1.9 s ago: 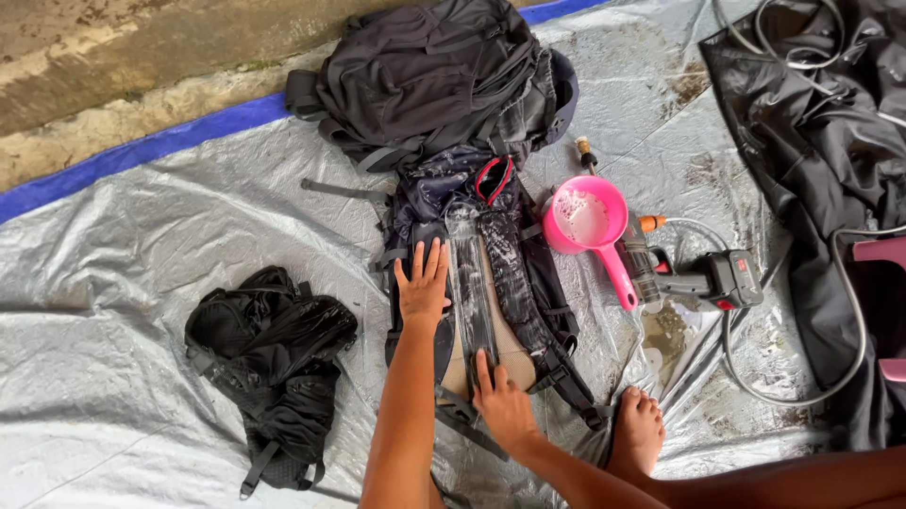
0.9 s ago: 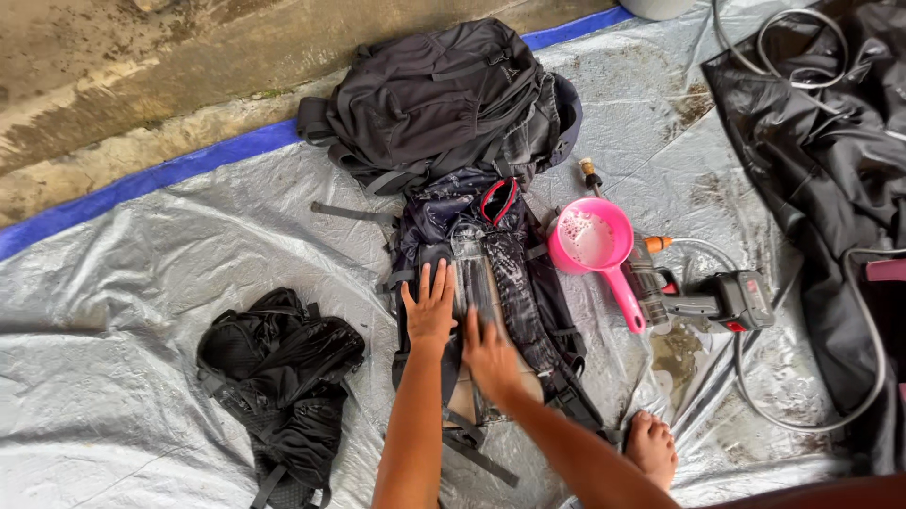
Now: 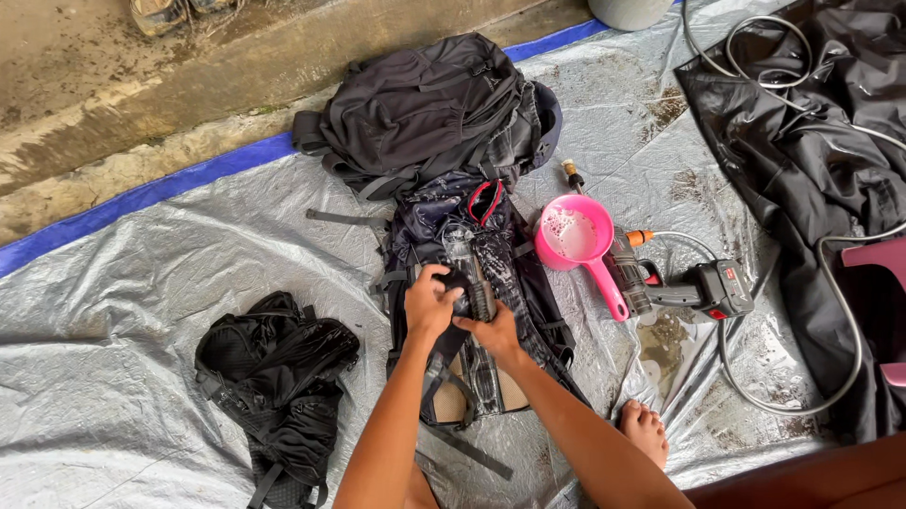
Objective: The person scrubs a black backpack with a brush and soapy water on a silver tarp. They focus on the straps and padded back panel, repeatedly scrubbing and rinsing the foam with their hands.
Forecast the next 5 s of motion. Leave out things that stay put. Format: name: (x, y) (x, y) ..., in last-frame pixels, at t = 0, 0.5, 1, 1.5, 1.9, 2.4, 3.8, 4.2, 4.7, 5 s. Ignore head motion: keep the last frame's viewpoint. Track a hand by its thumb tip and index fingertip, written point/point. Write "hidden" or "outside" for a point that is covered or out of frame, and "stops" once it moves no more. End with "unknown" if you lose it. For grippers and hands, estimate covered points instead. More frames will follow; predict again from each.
dark scrub brush: (480, 300) (500, 252) (508, 205) (490, 217) (471, 235) (444, 261) (466, 279) (476, 302) (471, 289) (462, 261)
left hand: (463, 290)/(449, 275) (464, 293)/(453, 253) (481, 314)/(486, 300) (467, 318)/(465, 308) (464, 311)/(454, 265) (462, 333)/(455, 281) (461, 300)/(456, 263) (449, 325)/(458, 275) (451, 309)/(456, 268) (460, 319)/(453, 282)
right hand: (456, 319)/(474, 310) (487, 262)/(503, 248) (473, 220)/(480, 211) (464, 242)/(475, 220) (466, 251)/(479, 228) (445, 276)/(441, 245) (465, 287)/(469, 264) (463, 324)/(474, 291) (460, 310)/(469, 281) (454, 277)/(462, 248)

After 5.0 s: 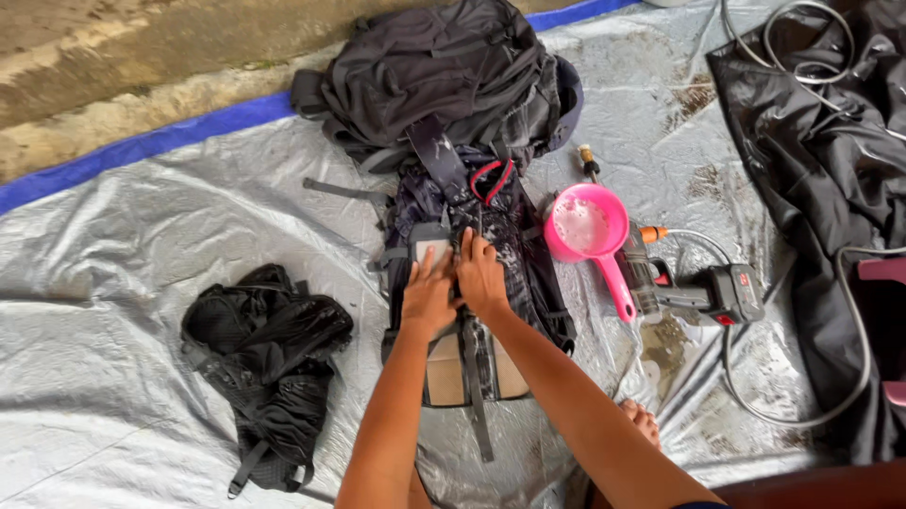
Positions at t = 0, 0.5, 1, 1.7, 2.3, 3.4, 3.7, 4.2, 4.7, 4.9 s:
dark scrub brush: (469, 240) (473, 257) (478, 279) (472, 248) (475, 253) (482, 275) (474, 227) (481, 222) (481, 243) (480, 230)
right hand: (459, 256)/(470, 227) (466, 272)/(474, 244) (469, 298)/(479, 269) (463, 262)/(470, 234) (467, 270)/(472, 241) (470, 298)/(473, 266) (458, 250)/(465, 216) (469, 249)/(469, 214) (469, 266)/(471, 236) (466, 251)/(471, 219)

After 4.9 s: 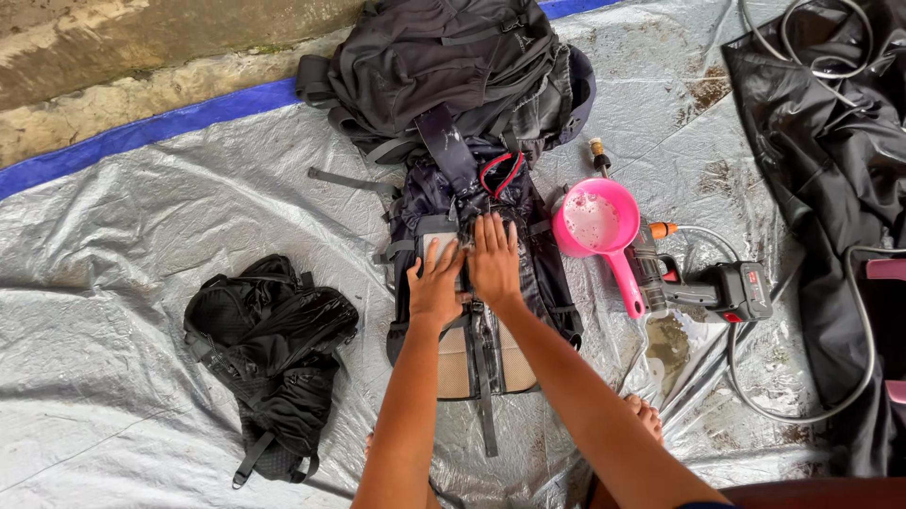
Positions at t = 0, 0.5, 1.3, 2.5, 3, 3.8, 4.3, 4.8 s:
dark scrub brush: (487, 228) (484, 220) (482, 260) (519, 225) (521, 245) (489, 247) (487, 246) (495, 250)
left hand: (467, 294)/(462, 252) (467, 295)/(462, 250) (459, 295)/(463, 248) (471, 290)/(469, 241) (486, 275)/(489, 243) (469, 285)/(467, 257) stops
right hand: (472, 249)/(478, 217) (467, 240)/(471, 211) (465, 279)/(468, 250) (509, 245)/(523, 206) (514, 256)/(524, 222) (488, 254)/(487, 238) (513, 250)/(501, 237) (495, 271)/(500, 230)

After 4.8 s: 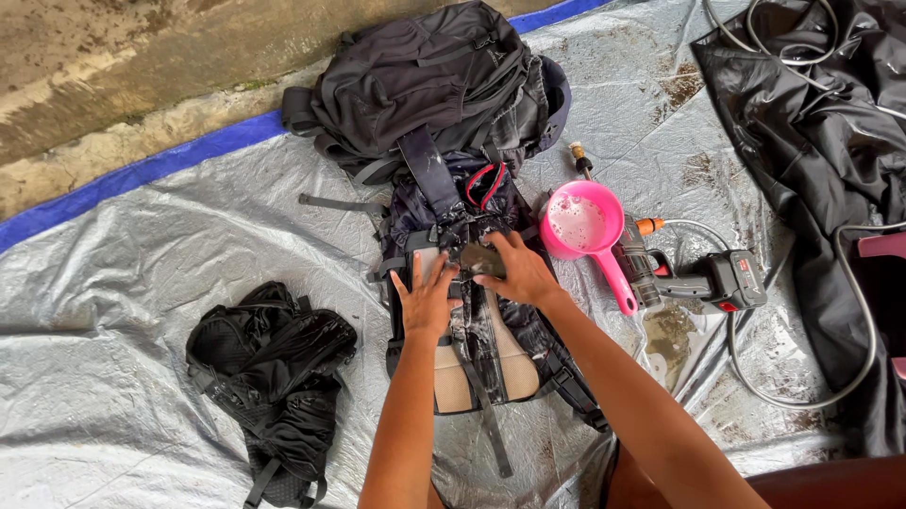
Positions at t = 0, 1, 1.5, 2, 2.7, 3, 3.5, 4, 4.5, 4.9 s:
dark scrub brush: (483, 260) (496, 274) (519, 266) (509, 264) (511, 260) (491, 263) (481, 263) (466, 260) (503, 264) (522, 276)
right hand: (484, 281)/(486, 240) (497, 286)/(479, 265) (526, 283)/(507, 260) (509, 273)/(499, 259) (518, 283)/(497, 248) (491, 268)/(475, 253) (476, 272)/(466, 265) (462, 271)/(446, 260) (501, 279)/(487, 253) (515, 287)/(507, 276)

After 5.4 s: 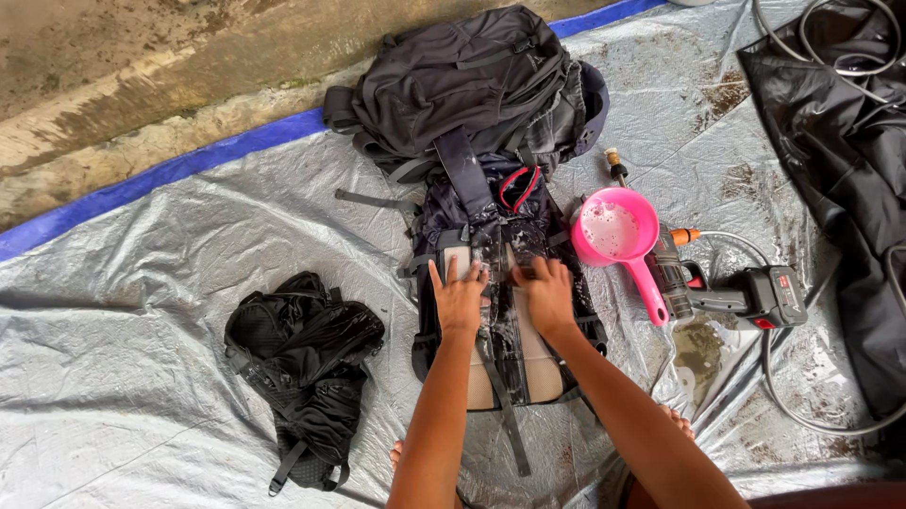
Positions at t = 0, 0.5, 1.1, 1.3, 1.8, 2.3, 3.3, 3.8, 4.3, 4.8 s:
dark scrub brush: (529, 270) (513, 263) (516, 264) (557, 277) (530, 273) (510, 265) (567, 262) (467, 277) (459, 284) (474, 281)
left hand: (488, 298)/(487, 269) (494, 300)/(487, 267) (493, 302)/(488, 272) (490, 299)/(486, 270) (491, 296)/(485, 269) (489, 297)/(485, 269) (522, 270)/(519, 260) (447, 286)/(446, 281) (442, 297)/(441, 284) (447, 297)/(443, 287)
right hand: (521, 284)/(513, 270) (504, 271)/(496, 263) (507, 274)/(502, 265) (555, 294)/(542, 277) (524, 286)/(512, 271) (505, 273)/(496, 264) (558, 270)/(569, 248) (479, 309)/(455, 274) (472, 293)/(447, 289) (480, 288)/(465, 284)

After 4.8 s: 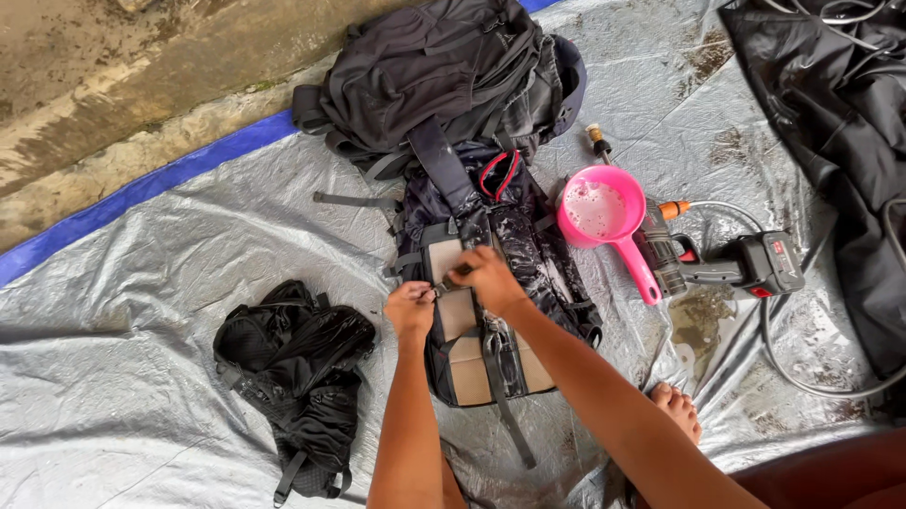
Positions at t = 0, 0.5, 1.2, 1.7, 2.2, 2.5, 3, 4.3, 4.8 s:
dark scrub brush: (459, 271) (446, 274) (498, 253) (476, 262) (473, 262) (439, 268) (450, 261) (490, 292) (485, 259)
left hand: (433, 290)/(428, 281) (428, 292)/(425, 285) (432, 289)/(428, 284) (430, 287)/(427, 284) (428, 289)/(425, 285) (430, 289)/(426, 284) (426, 289)/(423, 285) (431, 287)/(434, 281) (499, 333)/(473, 279)
right hand: (465, 278)/(449, 276) (443, 281)/(435, 278) (497, 264)/(486, 254) (470, 267)/(466, 264) (474, 268)/(465, 268) (446, 275)/(427, 275) (443, 256)/(443, 255) (478, 310)/(478, 287) (472, 271)/(476, 250)

